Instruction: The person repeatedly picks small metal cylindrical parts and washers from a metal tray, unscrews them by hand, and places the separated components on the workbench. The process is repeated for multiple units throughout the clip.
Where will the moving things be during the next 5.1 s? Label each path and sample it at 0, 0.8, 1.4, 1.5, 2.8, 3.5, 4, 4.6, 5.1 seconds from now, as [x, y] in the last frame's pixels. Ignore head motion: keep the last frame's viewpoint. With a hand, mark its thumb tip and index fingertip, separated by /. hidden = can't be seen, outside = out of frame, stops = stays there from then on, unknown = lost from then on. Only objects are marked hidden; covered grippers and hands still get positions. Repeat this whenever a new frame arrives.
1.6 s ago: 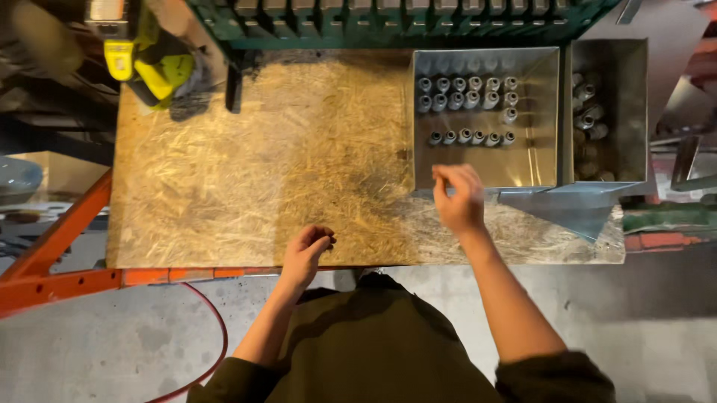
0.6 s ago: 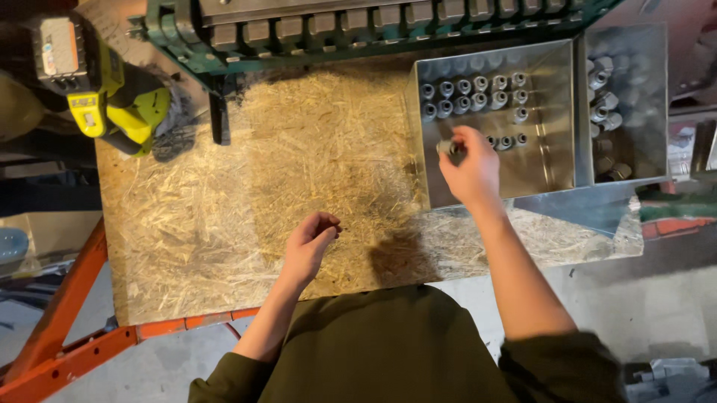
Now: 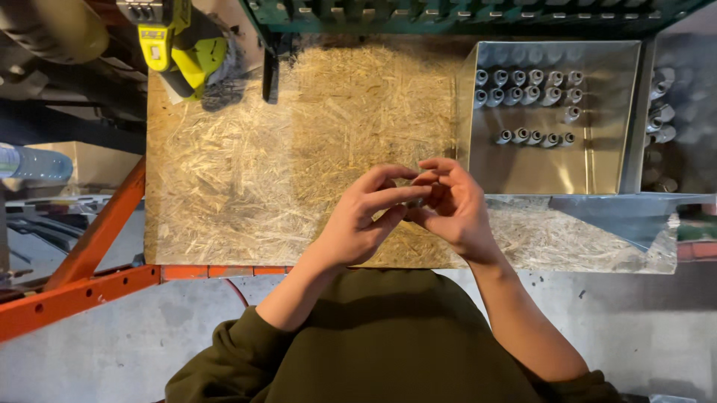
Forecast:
grey metal cylindrical fitting: [416, 199] [384, 211] [379, 220] [377, 219] [367, 218] stops
thin metal lock nut: hidden [401, 208] [396, 218] [393, 215] [384, 215] stops
left hand: [407, 203]/[426, 188] [389, 217]/[385, 190] [384, 223]/[379, 203] [382, 223]/[377, 203] [370, 218]/[367, 202] [371, 219]/[368, 202] [373, 216]/[371, 202] stops
right hand: [402, 217]/[421, 166] [393, 222]/[398, 199] [391, 228]/[392, 210] [390, 228]/[389, 210] [376, 228]/[379, 208] [377, 230]/[380, 208] [376, 230]/[379, 203] [378, 227]/[377, 206] [378, 225]/[376, 209]

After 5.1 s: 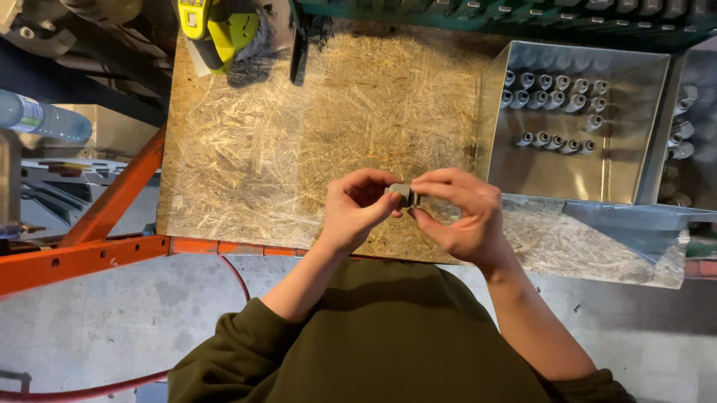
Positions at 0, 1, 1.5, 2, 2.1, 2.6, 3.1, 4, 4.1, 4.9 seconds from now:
grey metal cylindrical fitting: [400, 195] [400, 196] [398, 199] [400, 192] [400, 191] [397, 190] [290, 127] [282, 100] stops
thin metal lock nut: [414, 197] [413, 197] [408, 199] [412, 192] [410, 189] [410, 189] [365, 144] [313, 108] [310, 109] [305, 102]
left hand: [400, 195]/[397, 183] [401, 195]/[398, 185] [398, 187]/[399, 192] [397, 182]/[395, 185] [397, 183]/[396, 184] [393, 181]/[393, 185] [306, 135]/[296, 121] [290, 120]/[271, 94] [281, 134]/[265, 111] [334, 181]/[336, 172]
right hand: [410, 206]/[411, 188] [412, 206]/[413, 201] [417, 205]/[410, 214] [404, 210]/[412, 176] [405, 204]/[412, 179] [414, 199]/[411, 192] [357, 152]/[358, 137] [311, 120]/[313, 108] [309, 120]/[313, 109] [513, 148]/[524, 134]

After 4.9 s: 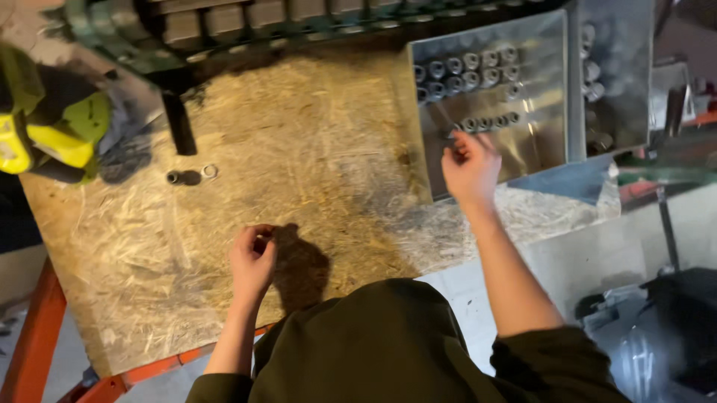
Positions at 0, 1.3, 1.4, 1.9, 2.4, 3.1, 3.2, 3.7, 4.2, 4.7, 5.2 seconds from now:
grey metal cylindrical fitting: [454, 130] [370, 246] [361, 260] [338, 285] [340, 299] [340, 304] [340, 302] [337, 302] [337, 297] stops
thin metal lock nut: hidden [381, 246] [376, 250] [350, 275] [353, 303] [352, 304] [352, 300] [350, 306] [351, 295] stops
left hand: [275, 240]/[274, 230] [346, 269]/[339, 251] [353, 279]/[339, 258] [344, 295]/[331, 274] [350, 299]/[337, 278] [349, 309]/[334, 285] [349, 310]/[334, 285] [348, 304]/[333, 281] [346, 302]/[333, 279] stops
right hand: [444, 149]/[450, 134] [365, 254]/[362, 228] [355, 270]/[351, 241] [348, 286]/[348, 269] [352, 308]/[349, 303] [347, 319]/[344, 298] [351, 315]/[347, 293] [346, 320]/[343, 301] [347, 306]/[345, 289] [347, 313]/[341, 290] [347, 306]/[345, 289]

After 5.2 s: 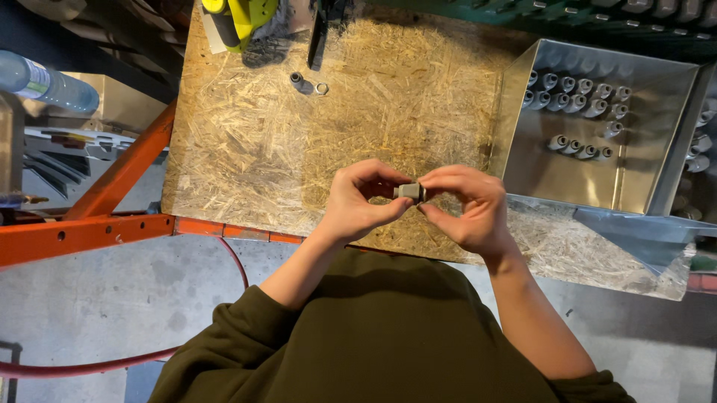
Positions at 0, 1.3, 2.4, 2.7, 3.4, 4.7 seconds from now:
grey metal cylindrical fitting: [408, 193] [407, 189] [393, 171] [385, 163] [374, 155] [297, 99]
thin metal lock nut: [422, 193] [422, 189] [404, 167] [391, 155] [387, 147] [331, 108]
left hand: [412, 203]/[407, 181] [410, 200]/[405, 179] [399, 179]/[394, 164] [389, 165]/[387, 159] [373, 153]/[372, 147] [302, 115]/[275, 84]
right hand: [414, 204]/[422, 184] [410, 205]/[419, 180] [402, 181]/[406, 163] [398, 168]/[395, 166] [386, 161]/[388, 144] [333, 121]/[335, 106]

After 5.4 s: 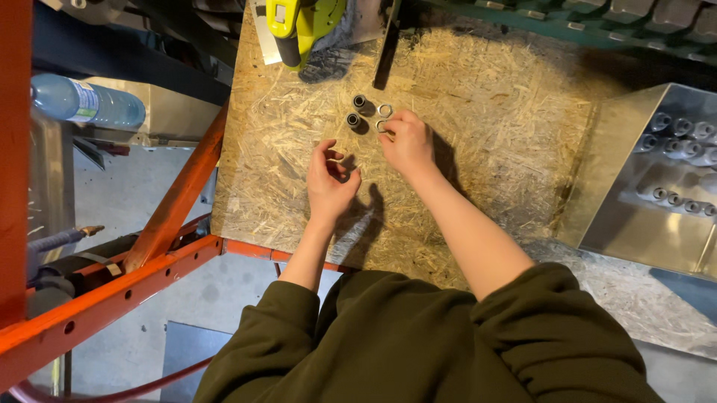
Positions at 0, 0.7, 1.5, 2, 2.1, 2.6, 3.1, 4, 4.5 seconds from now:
grey metal cylindrical fitting: [654, 194] [654, 194] [610, 215] [505, 254] [503, 257] [503, 265] [507, 272] stops
thin metal lock nut: hidden hidden hidden [521, 261] [520, 266] [524, 279] [531, 290] [529, 286] [530, 282]
left hand: [358, 173]/[334, 143] [443, 196]/[444, 184] [470, 230]/[475, 214] [503, 263]/[503, 236] [501, 265]/[499, 239] [503, 272]/[498, 249] [502, 279]/[497, 251] stops
right hand: [382, 138]/[383, 132] [629, 206]/[651, 193] [594, 221]/[634, 201] [509, 267]/[524, 253] [507, 270]/[521, 255] [528, 284]/[524, 289] [520, 293]/[530, 287] [518, 291]/[530, 279] [514, 292]/[528, 270]

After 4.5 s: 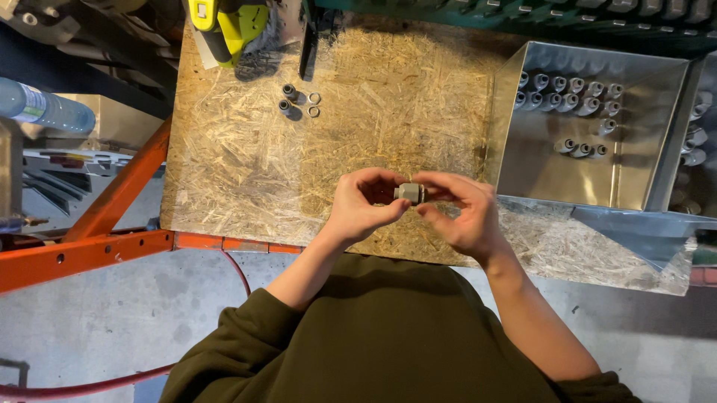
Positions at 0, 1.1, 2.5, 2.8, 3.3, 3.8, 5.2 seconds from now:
grey metal cylindrical fitting: [408, 194] [407, 194] [409, 192] [408, 193] [405, 190] [393, 183] [284, 128]
thin metal lock nut: [422, 194] [421, 195] [423, 194] [421, 194] [419, 190] [405, 181] [355, 168]
left hand: [409, 205]/[404, 185] [408, 205]/[403, 186] [410, 205]/[404, 185] [411, 203]/[406, 185] [406, 200]/[401, 182] [395, 193]/[390, 179] [294, 134]/[282, 128]
right hand: [412, 207]/[418, 183] [412, 208]/[418, 184] [418, 202]/[422, 183] [419, 201]/[420, 198] [415, 201]/[419, 184] [399, 201]/[404, 169] [351, 176]/[351, 163]

